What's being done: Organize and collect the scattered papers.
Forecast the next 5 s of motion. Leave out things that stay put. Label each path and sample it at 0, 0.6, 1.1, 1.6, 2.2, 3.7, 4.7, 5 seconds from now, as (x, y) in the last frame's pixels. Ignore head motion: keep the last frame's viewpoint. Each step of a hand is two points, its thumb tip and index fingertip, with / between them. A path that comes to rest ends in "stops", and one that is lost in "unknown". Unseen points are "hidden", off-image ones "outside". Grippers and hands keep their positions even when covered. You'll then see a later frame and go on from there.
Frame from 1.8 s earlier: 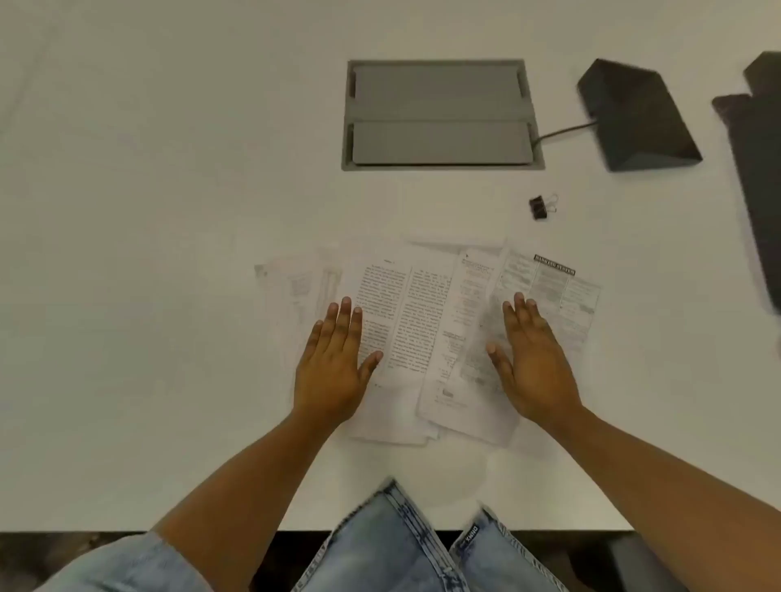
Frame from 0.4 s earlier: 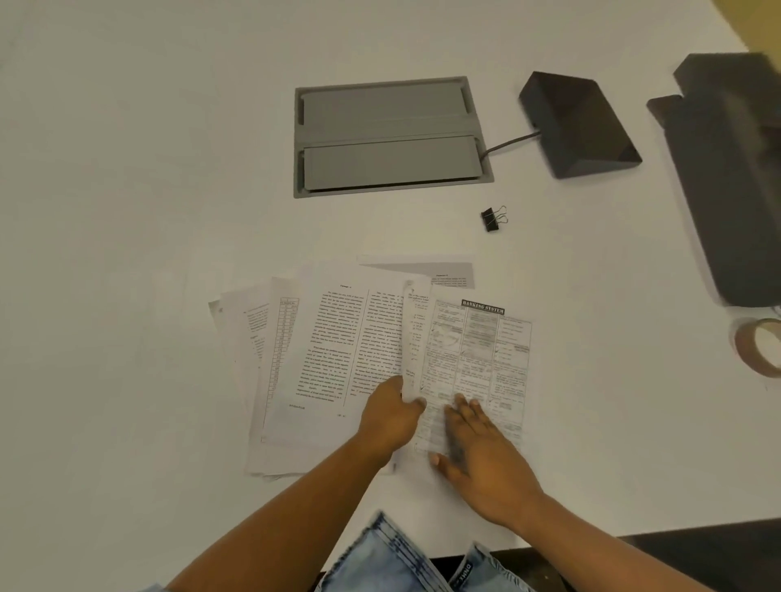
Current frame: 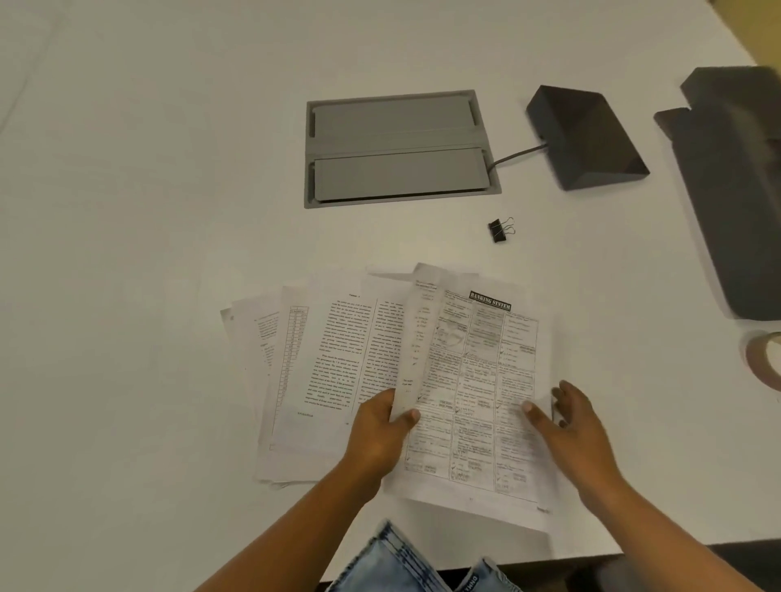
stack of printed papers: (473, 397) (497, 389) (492, 386) (491, 385) (498, 389) (431, 297) (432, 367) (481, 354)
left hand: (416, 411)/(421, 395) (341, 394)/(312, 385) (328, 413)/(286, 400) (323, 410)/(296, 382) (340, 403)/(319, 397) (393, 325)/(392, 298) (350, 333)/(350, 321) (312, 402)/(255, 394)
right hand: (520, 403)/(551, 379) (539, 402)/(534, 387) (532, 400)/(526, 386) (527, 399)/(522, 384) (539, 402)/(535, 386) (468, 321)/(467, 294) (495, 370)/(487, 364) (523, 381)/(513, 373)

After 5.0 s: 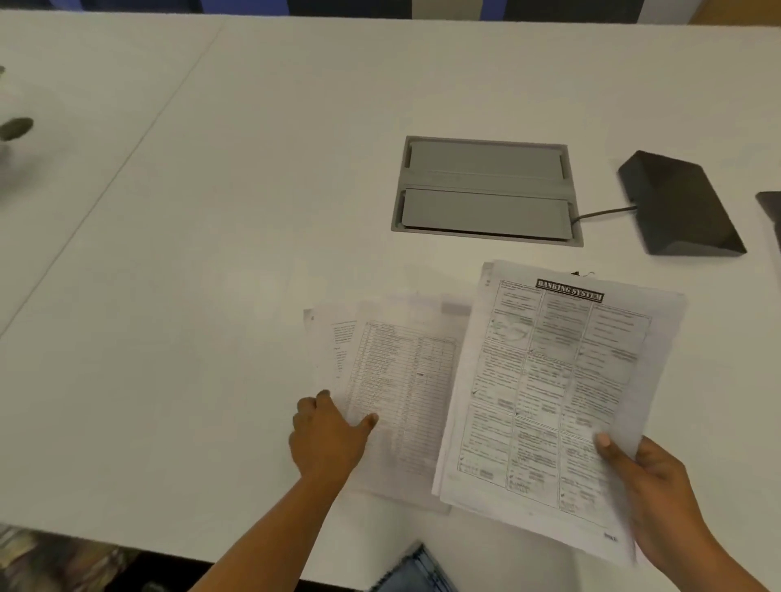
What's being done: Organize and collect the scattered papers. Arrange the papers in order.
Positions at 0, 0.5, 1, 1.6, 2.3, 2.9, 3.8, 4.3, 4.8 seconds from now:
stack of printed papers: (555, 400) (556, 406) (562, 412) (567, 411) (536, 390) (516, 395) (510, 388) (467, 387) (389, 388)
left hand: (377, 411)/(325, 392) (378, 438)/(332, 414) (373, 419)/(372, 423) (380, 415)/(379, 435) (414, 399)/(425, 404) (456, 376)/(462, 363) (457, 377)/(459, 356) (420, 395)/(423, 384) (353, 406)/(357, 396)
right hand: (599, 437)/(586, 427) (598, 445)/(587, 433) (603, 450)/(594, 435) (610, 451)/(601, 434) (603, 420)/(593, 399) (568, 412)/(560, 386) (543, 410)/(553, 375) (550, 391)/(517, 395) (496, 450)/(548, 441)

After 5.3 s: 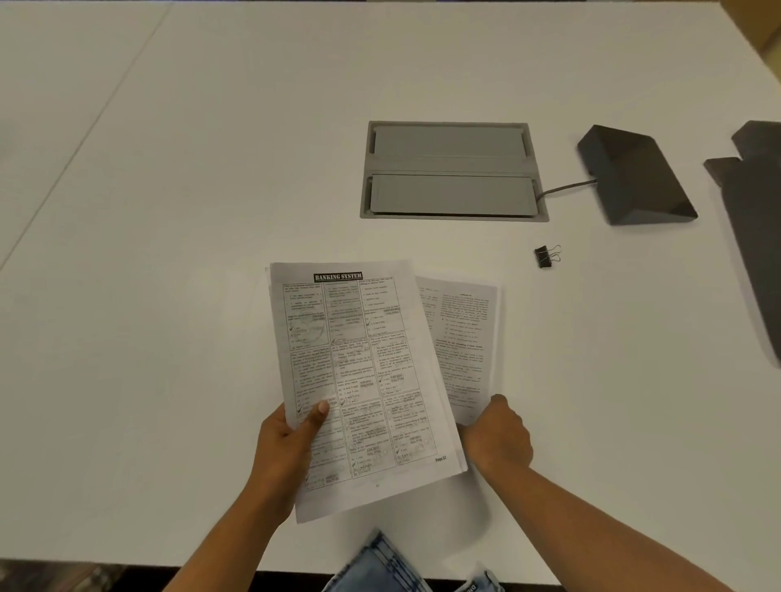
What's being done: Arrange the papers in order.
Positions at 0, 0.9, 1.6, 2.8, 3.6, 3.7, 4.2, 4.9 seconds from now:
stack of printed papers: (361, 385) (355, 374) (338, 377) (343, 373) (410, 351) (416, 343) (439, 339) (455, 323)
left hand: (328, 403)/(332, 396) (325, 395)/(327, 388) (308, 395)/(310, 389) (313, 391)/(316, 383) (366, 361)/(373, 358) (369, 355)/(378, 352) (387, 345)/(396, 336) (405, 344)/(405, 319)
right hand: (450, 424)/(480, 413) (470, 413)/(483, 405) (456, 424)/(479, 414) (538, 424)/(552, 417) (546, 419)/(537, 409) (530, 419)/(521, 410) (521, 426)/(502, 419) (504, 372)/(499, 342)

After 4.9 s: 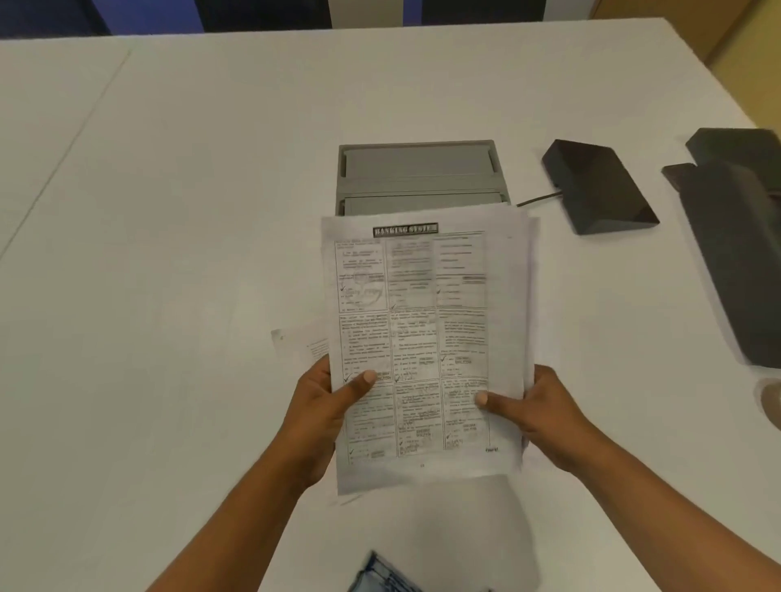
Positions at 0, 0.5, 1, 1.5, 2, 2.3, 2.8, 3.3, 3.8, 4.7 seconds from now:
stack of printed papers: (425, 349) (428, 321) (429, 283) (427, 365) (418, 391) (383, 395) (342, 395) (338, 394) (340, 392) (312, 398)
left hand: (375, 375)/(375, 348) (366, 350)/(373, 329) (375, 354)/(373, 325) (380, 372)/(378, 348) (378, 419)/(382, 405) (349, 420)/(355, 405) (318, 418)/(320, 402) (314, 415)/(316, 402) (317, 412)/(318, 401) (291, 419)/(290, 407)
right hand: (475, 395)/(471, 364) (483, 363)/(485, 334) (480, 361)/(473, 335) (458, 382)/(462, 352) (471, 398)/(455, 389) (504, 421)/(567, 416) (531, 412)/(540, 412) (533, 424)/(569, 428) (495, 421)/(530, 423) (576, 403)/(573, 400)

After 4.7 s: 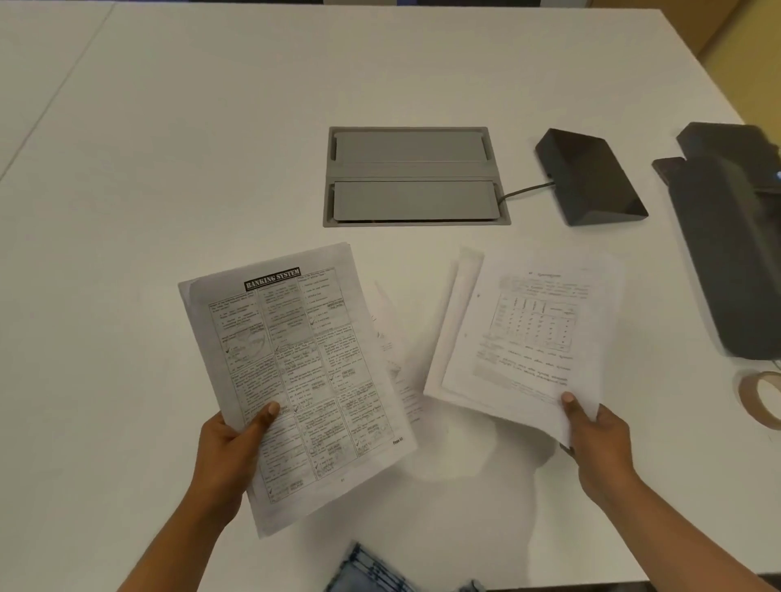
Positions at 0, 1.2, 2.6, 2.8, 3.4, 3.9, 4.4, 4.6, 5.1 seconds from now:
stack of printed papers: (299, 386) (441, 348) (476, 373) (479, 378) (491, 375) (505, 373) (536, 374) (531, 373) (416, 374)
left hand: (277, 407)/(276, 394) (376, 367)/(378, 346) (341, 399)/(282, 404) (348, 422)/(291, 416) (326, 408)/(320, 404) (331, 401)/(322, 392) (271, 385)/(270, 383) (267, 387)/(256, 377) (351, 412)/(331, 378)
right hand: (564, 392)/(561, 390) (468, 394)/(465, 358) (508, 415)/(497, 400) (513, 426)/(501, 402) (517, 421)/(512, 403) (539, 421)/(528, 403) (571, 414)/(563, 405) (566, 412)/(559, 403) (500, 393)/(490, 392)

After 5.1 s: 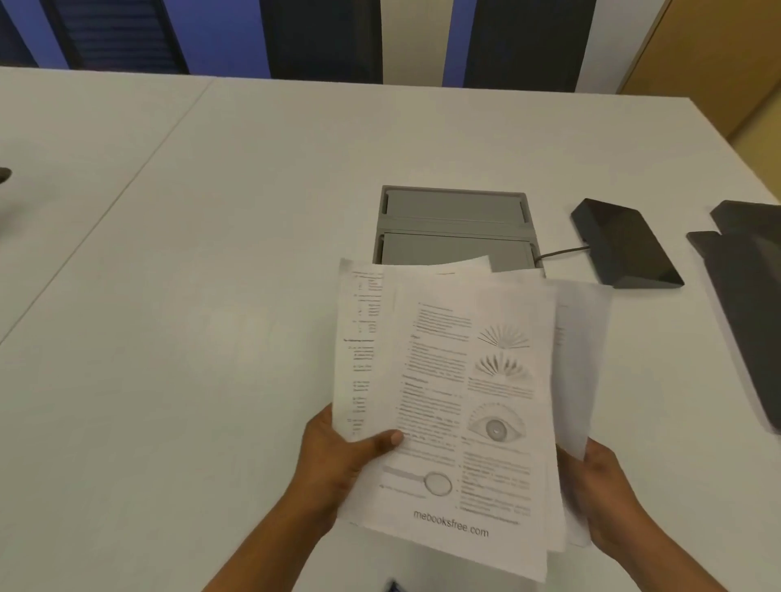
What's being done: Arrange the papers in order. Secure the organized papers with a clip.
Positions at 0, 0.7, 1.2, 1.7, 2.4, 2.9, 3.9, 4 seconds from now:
stack of printed papers: (461, 415) (477, 435) (473, 432) (487, 437) (492, 340) (475, 376) (482, 388) (480, 389)
left hand: (404, 443)/(385, 409) (397, 417)/(402, 415) (406, 407)/(412, 402) (432, 420)/(395, 376) (441, 375)/(440, 352) (440, 359)/(427, 331) (410, 329)/(435, 331) (400, 325)/(436, 333)
right hand: (540, 442)/(529, 441) (538, 470)/(521, 460) (536, 471)/(516, 454) (620, 420)/(535, 413) (517, 375)/(521, 353) (529, 374)/(531, 349) (556, 379)/(554, 345) (555, 381)/(560, 347)

